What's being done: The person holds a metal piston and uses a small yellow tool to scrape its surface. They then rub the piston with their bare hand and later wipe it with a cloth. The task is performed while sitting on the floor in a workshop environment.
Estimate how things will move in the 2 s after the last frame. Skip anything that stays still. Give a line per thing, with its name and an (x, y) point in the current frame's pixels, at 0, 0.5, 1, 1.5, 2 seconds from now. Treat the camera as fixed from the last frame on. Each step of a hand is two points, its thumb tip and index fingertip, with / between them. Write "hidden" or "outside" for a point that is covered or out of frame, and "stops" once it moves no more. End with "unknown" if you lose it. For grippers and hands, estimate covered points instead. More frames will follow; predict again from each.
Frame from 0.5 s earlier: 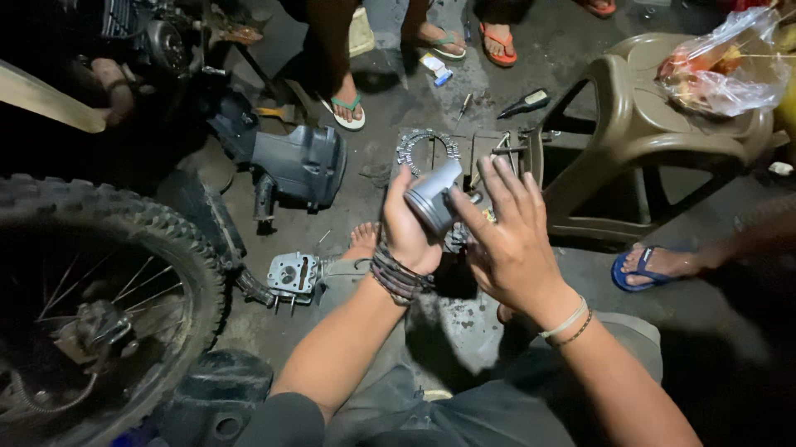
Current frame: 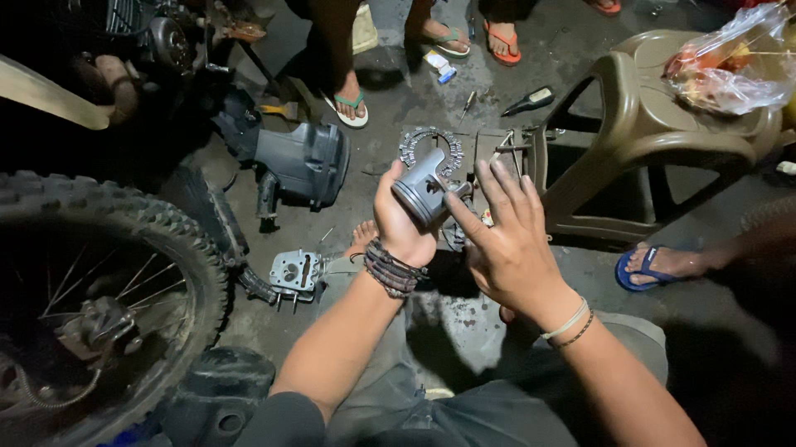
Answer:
silver metal piston: (424, 189) (426, 190) (435, 196) stops
left hand: (399, 162)/(428, 172) (402, 161)/(431, 175) (410, 168)/(429, 183) stops

